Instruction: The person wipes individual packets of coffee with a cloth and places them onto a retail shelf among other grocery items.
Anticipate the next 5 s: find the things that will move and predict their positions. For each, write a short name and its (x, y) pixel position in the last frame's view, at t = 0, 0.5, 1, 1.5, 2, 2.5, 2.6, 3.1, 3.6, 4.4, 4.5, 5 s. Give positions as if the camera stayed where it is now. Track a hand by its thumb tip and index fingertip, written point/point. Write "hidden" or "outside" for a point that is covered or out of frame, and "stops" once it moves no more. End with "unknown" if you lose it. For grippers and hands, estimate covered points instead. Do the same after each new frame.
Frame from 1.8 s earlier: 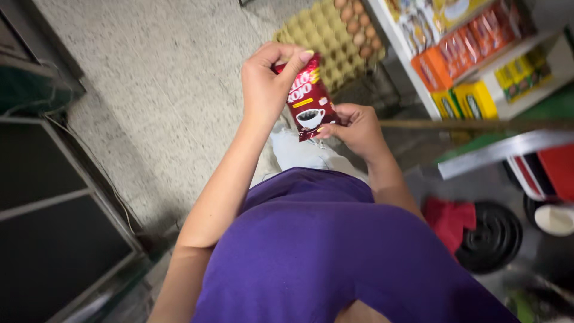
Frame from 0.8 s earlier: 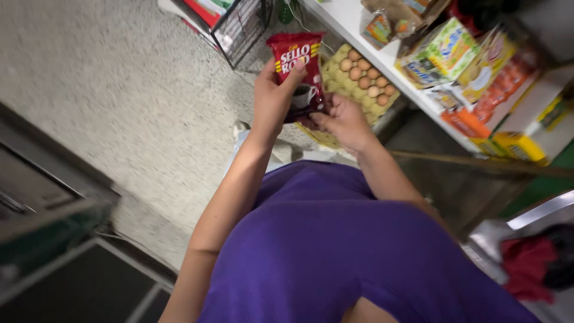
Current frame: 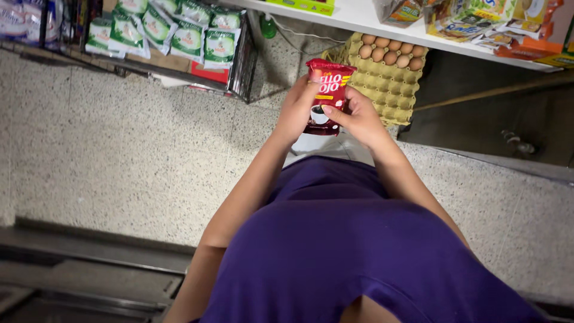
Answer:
red Sello Rojo coffee packet: (326, 96) (346, 25) outside outside outside outside hidden hidden hidden hidden hidden hidden
left hand: (315, 77)/(324, 76) (317, 12)/outside outside outside unknown
right hand: (325, 109)/(325, 92) (340, 35)/(348, 21) outside outside outside outside outside outside outside outside outside outside

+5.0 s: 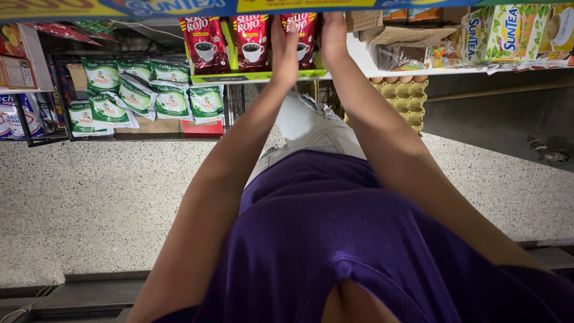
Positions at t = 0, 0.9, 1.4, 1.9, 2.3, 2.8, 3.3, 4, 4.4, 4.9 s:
lime green display tray of coffee packets: (255, 53) (255, 53) (255, 53) (255, 53) (255, 53) (255, 53) (255, 53) (255, 53) (256, 64) (256, 61)
left hand: (293, 22)/(275, 9) (283, 33)/(276, 14) (281, 57)/(274, 34) (280, 62)/(260, 32) (282, 67)/(262, 35) (364, 105)/(357, 69) (397, 78)/(388, 57) (296, 88)/(280, 79) (219, 90)/(187, 79) (216, 88)/(193, 75)
right hand: outside (324, 28)/(329, 10) (300, 62)/(313, 24) (276, 73)/(292, 34) (285, 82)/(299, 39) (382, 95)/(418, 81) (386, 81)/(427, 61) (349, 96)/(359, 91) (323, 77)/(332, 70) (319, 81)/(324, 69)

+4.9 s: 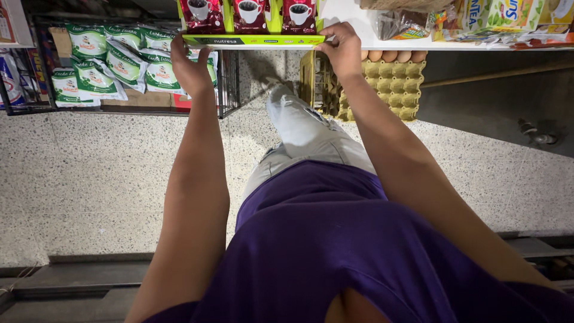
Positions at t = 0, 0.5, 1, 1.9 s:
lime green display tray of coffee packets: (252, 22) (252, 21) (252, 22) (256, 42)
left hand: (209, 49)/(184, 33) (209, 49)/(184, 38) (212, 49)/(185, 36) (266, 181)/(267, 157)
right hand: (316, 47)/(322, 33) (316, 45)/(323, 34) (317, 46)/(322, 34) (366, 139)/(367, 155)

